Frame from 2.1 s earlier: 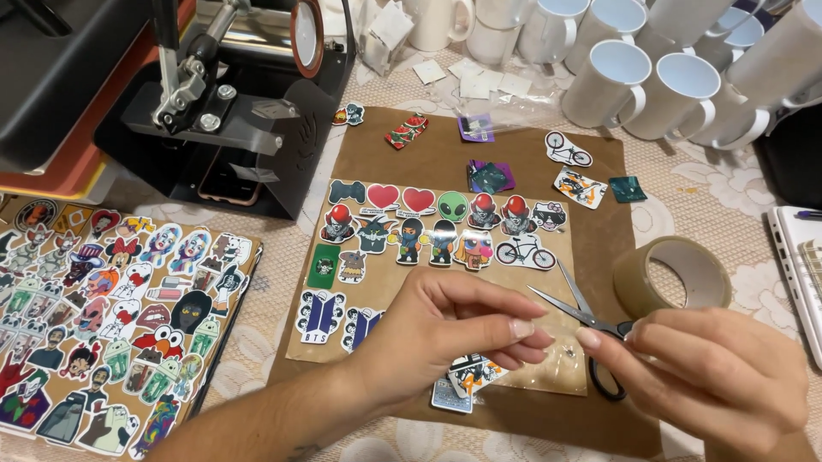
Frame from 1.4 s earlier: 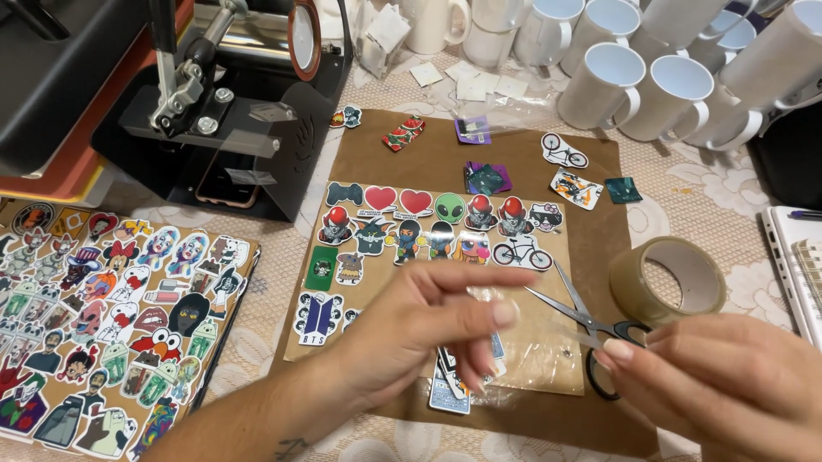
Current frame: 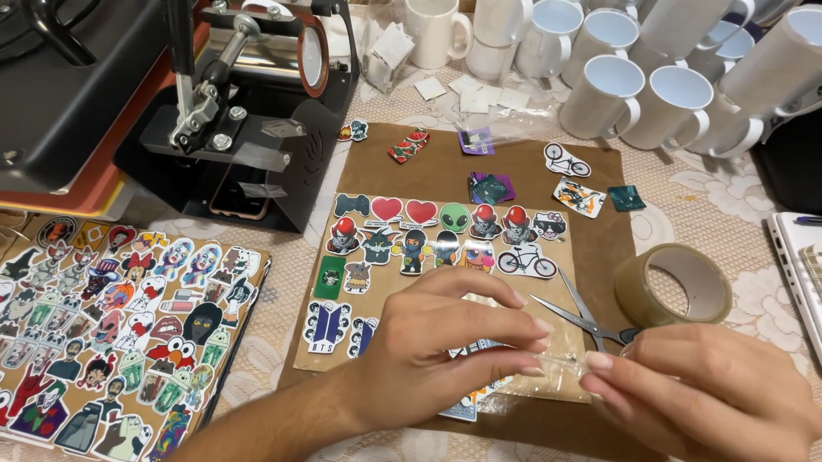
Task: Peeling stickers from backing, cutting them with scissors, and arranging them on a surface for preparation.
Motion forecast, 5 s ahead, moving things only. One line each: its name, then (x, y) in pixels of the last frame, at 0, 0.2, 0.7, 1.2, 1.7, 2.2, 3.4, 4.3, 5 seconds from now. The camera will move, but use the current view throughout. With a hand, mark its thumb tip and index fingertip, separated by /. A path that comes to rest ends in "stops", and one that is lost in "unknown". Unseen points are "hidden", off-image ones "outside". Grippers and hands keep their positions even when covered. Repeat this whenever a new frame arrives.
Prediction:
black-handled scissors: (596, 331) (596, 331) (596, 331) (597, 335) (599, 350) (557, 380) (545, 347) (626, 359) (617, 361)
piece of clear tape: (563, 359) (567, 344) (545, 333) (534, 309) (534, 317) (541, 327) (515, 273) hidden hidden
left hand: (538, 357)/(541, 332) (524, 353)/(519, 293) (530, 331)/(532, 325) (516, 318)/(518, 304) (521, 323)/(526, 307) (527, 333)/(533, 321) (522, 347)/(545, 316) (489, 299)/(480, 252) (396, 306)/(378, 266)
right hand: (589, 377)/(599, 357) (597, 355)/(601, 341) (617, 326)/(580, 273) (603, 374)/(615, 324) (629, 400)/(623, 342) (508, 432)/(527, 400) (555, 341)/(551, 333) (636, 415)/(642, 351) (641, 205)/(637, 183)

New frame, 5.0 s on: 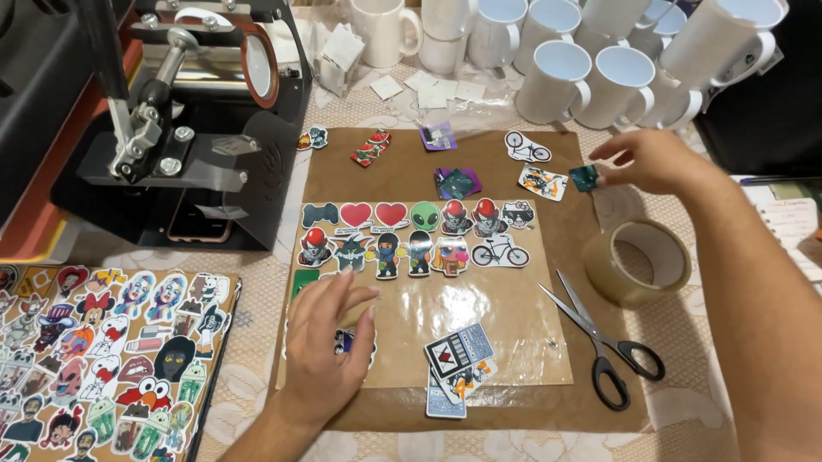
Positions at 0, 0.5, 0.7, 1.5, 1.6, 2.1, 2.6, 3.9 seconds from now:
dark teal square sticker: (586, 177) (582, 159) (496, 278) (419, 409) (423, 412) (424, 421) (432, 404) (435, 411)
left hand: (371, 311)/(348, 274) (320, 304)/(292, 281) (383, 333)/(373, 314) (433, 426)/(437, 412) (434, 432)/(438, 417) (446, 445)/(436, 429) (441, 433)/(429, 427) (437, 435)/(432, 425)
right hand: (598, 182)/(592, 161) (598, 157)/(600, 147) (551, 262)/(538, 262) (495, 423)/(471, 408) (488, 426)/(468, 422) (494, 433)/(461, 441) (503, 423)/(472, 423) (486, 407)/(473, 420)

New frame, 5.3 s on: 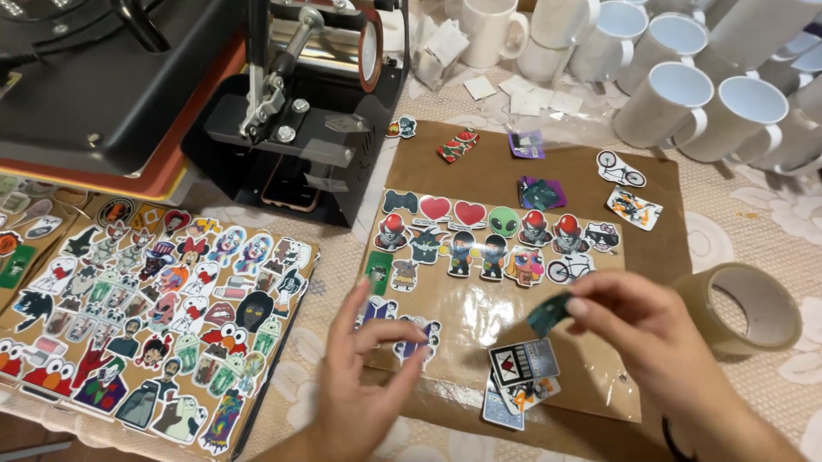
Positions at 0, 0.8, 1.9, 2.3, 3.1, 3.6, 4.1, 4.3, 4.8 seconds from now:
dark teal square sticker: (550, 314) (433, 286) stops
bunch of rectangular stickers: (521, 379) (521, 379) (521, 379) (521, 379) (582, 322) (572, 329) (567, 334) (567, 345) (556, 345)
left hand: (427, 358)/(364, 278) (423, 335)/(403, 274) (425, 341)/(408, 266) (440, 364)/(437, 293) (526, 414)/(496, 297) (519, 335)/(477, 266) (538, 351)/(496, 279) (534, 351)/(495, 284) (540, 355)/(496, 288)
right hand: (571, 311)/(560, 294) (437, 274)/(443, 244) (454, 260)/(475, 246) (676, 353)/(680, 351) (591, 331)/(594, 309) (587, 340)/(597, 319) (569, 342)/(577, 338) (566, 350)/(563, 344) (577, 350)/(560, 365)

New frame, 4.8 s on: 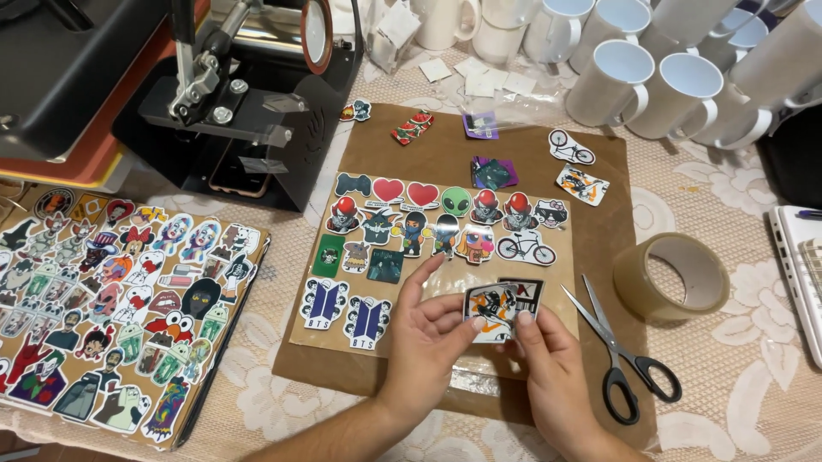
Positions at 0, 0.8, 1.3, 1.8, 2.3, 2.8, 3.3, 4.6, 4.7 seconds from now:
bunch of rectangular stickers: (498, 311) (619, 220) (658, 182) stops
orange, black and white sticker: (582, 185) (582, 185) (582, 185) (607, 170) (661, 171) (661, 175) stops
bicycle sticker: (572, 148) (572, 148) (572, 148) (572, 148) (572, 148) (571, 146) (678, 185) (679, 193) (679, 193)
bicycle sticker: (525, 249) (525, 249) (525, 249) (525, 249) (525, 249) (525, 249) (525, 249) (534, 247) (555, 229)
left hand: (483, 322)/(444, 260) (484, 323)/(442, 257) (469, 318)/(446, 259) (466, 316)/(445, 259) (468, 317)/(449, 262) (467, 320)/(456, 268) (473, 323)/(461, 273) (480, 335)/(457, 270) (478, 335)/(457, 269)
right hand: (523, 317)/(508, 333) (642, 214)/(638, 207) (647, 156)/(661, 135) (616, 165)/(622, 172) (643, 170)/(663, 157) (576, 142)/(582, 140) (677, 180)/(688, 162) (545, 240)/(553, 237) (563, 227)/(561, 231)

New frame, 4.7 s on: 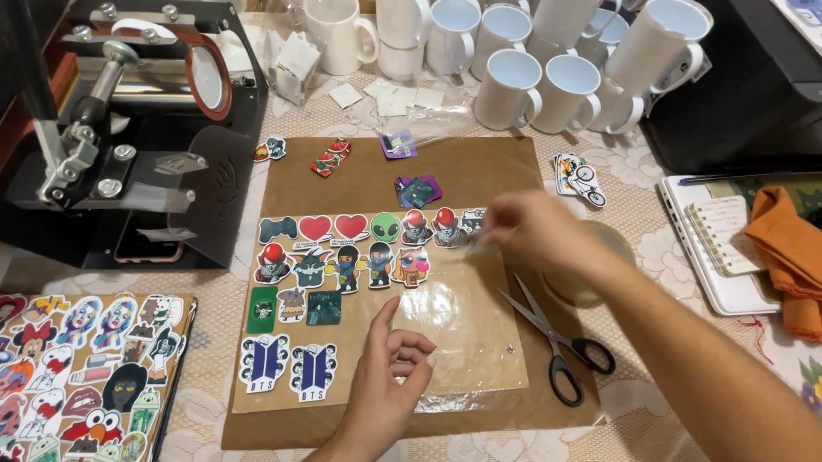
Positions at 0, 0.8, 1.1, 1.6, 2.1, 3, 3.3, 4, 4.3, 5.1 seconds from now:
bicycle sticker: (586, 185) (586, 185) (596, 186) (611, 187) stops
bicycle sticker: (478, 244) (619, 142) (582, 146) (619, 188) (623, 188) stops
pink and orange doll sticker: (412, 267) (412, 267) (412, 267) (412, 267) (412, 267) (417, 267) (417, 269) (586, 176) (669, 188) hidden
left hand: (426, 361)/(396, 298) (436, 374)/(408, 305) (438, 379)/(415, 308) (443, 380)/(418, 308) (441, 379)/(416, 309) (438, 378)/(424, 307) (435, 379)/(420, 310) (443, 387)/(428, 316) (444, 385)/(421, 312) (403, 382)/(387, 306)
right hand: (488, 237)/(487, 241) (622, 158)/(622, 152) (592, 175)/(589, 176) (622, 198)/(621, 199) (633, 198)/(646, 184) (415, 286)/(426, 256) (412, 268)/(416, 257) (590, 177)/(602, 175) (674, 191)/(668, 190) (475, 269)/(471, 249)

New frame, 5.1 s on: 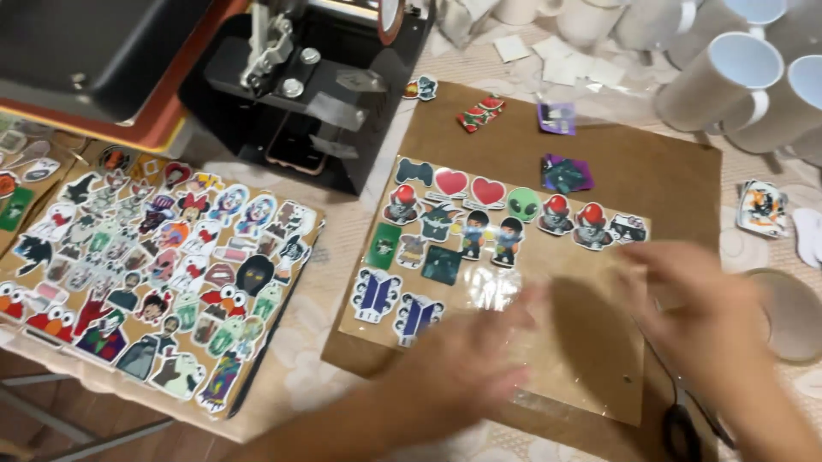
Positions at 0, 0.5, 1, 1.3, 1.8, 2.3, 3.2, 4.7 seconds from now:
purple BTS sticker: (375, 295) (364, 293) (357, 297) (483, 275) outside (820, 270) (800, 260) hidden
purple BTS sticker: (417, 318) (417, 318) (417, 318) (417, 318) (417, 318) (417, 318) (408, 329) (444, 320)
left hand: (525, 371)/(535, 289) (354, 338)/(361, 213) (356, 337)/(366, 214) (360, 331)/(365, 216) (355, 325)/(363, 208) (363, 325)/(370, 206) (381, 335)/(419, 219) (415, 320)/(407, 219)
right hand: (621, 279)/(624, 255) (373, 306)/(388, 272) (369, 294)/(379, 284) (473, 276)/(458, 271) outside outside (410, 322)/(416, 314) (454, 338)/(460, 328)

